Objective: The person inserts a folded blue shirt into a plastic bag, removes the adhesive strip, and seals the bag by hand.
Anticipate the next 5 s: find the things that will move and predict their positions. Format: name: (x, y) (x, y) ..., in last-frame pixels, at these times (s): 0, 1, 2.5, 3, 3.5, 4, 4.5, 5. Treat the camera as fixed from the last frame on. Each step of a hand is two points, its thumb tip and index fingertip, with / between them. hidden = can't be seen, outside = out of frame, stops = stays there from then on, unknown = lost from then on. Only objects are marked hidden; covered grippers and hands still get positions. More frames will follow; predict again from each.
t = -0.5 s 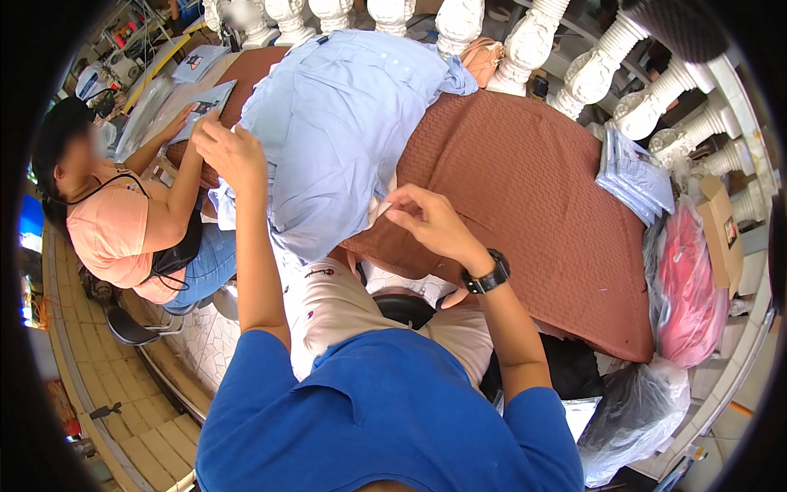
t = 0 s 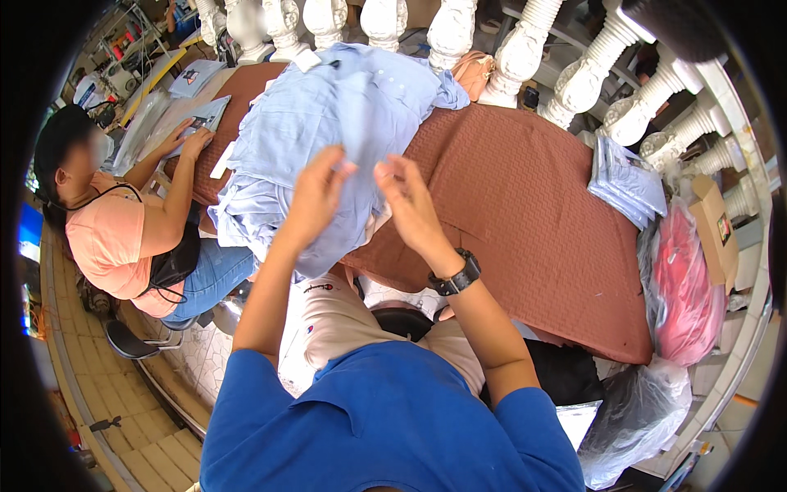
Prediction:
light blue shirt with hang tag: (350, 117) (457, 165) (535, 178) (505, 189) (509, 206) (509, 211) (525, 207) (511, 206)
left hand: (347, 166)/(343, 158) (421, 80)/(435, 64) outside (436, 84)/(444, 58) (452, 273)/(475, 257) (467, 247)/(481, 235) (469, 176)/(473, 167) (399, 181)/(404, 176)
right hand: (378, 174)/(387, 163) (547, 162)/(546, 186) (757, 224)/(749, 222) (572, 173)/(598, 151) (546, 300)/(563, 286) (585, 294)/(588, 287) (597, 309)/(597, 300) (553, 313)/(561, 302)

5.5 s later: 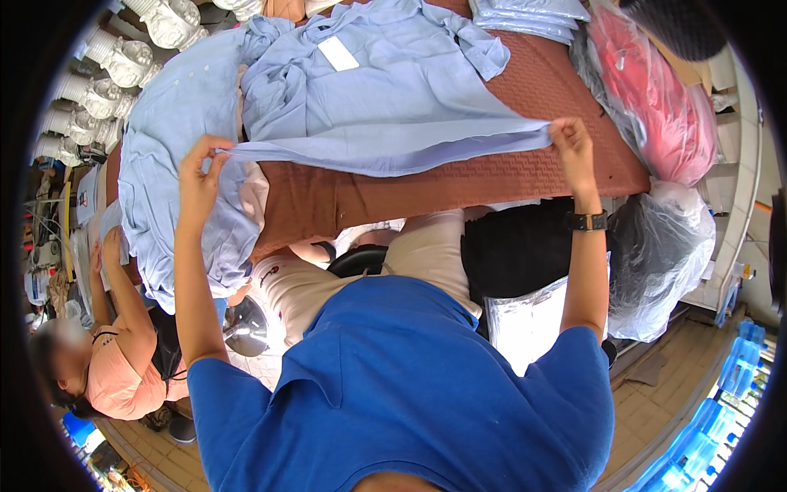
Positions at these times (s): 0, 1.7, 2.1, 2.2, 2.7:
light blue shirt with hang tag: (375, 93) (283, 42) (113, 102) (115, 101) (407, 100)

